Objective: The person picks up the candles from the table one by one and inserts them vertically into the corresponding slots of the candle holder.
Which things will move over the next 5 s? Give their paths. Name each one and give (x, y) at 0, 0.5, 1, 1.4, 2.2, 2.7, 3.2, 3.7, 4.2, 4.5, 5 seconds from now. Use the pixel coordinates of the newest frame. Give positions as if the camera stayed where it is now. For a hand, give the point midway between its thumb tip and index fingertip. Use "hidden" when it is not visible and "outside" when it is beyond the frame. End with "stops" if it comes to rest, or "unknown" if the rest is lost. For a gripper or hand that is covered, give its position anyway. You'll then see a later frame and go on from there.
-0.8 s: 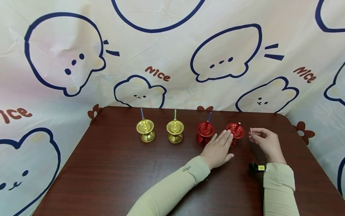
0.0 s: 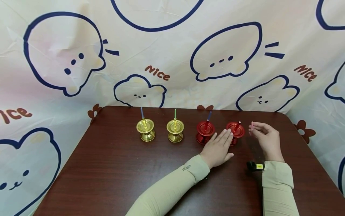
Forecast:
pink birthday candle: (252, 127) (250, 124) (250, 122) (250, 121) (245, 120) (243, 120) (242, 119) stops
right hand: (248, 125) (246, 121) (246, 119) (246, 118) (244, 117) (242, 117) (241, 116) (239, 114) stops

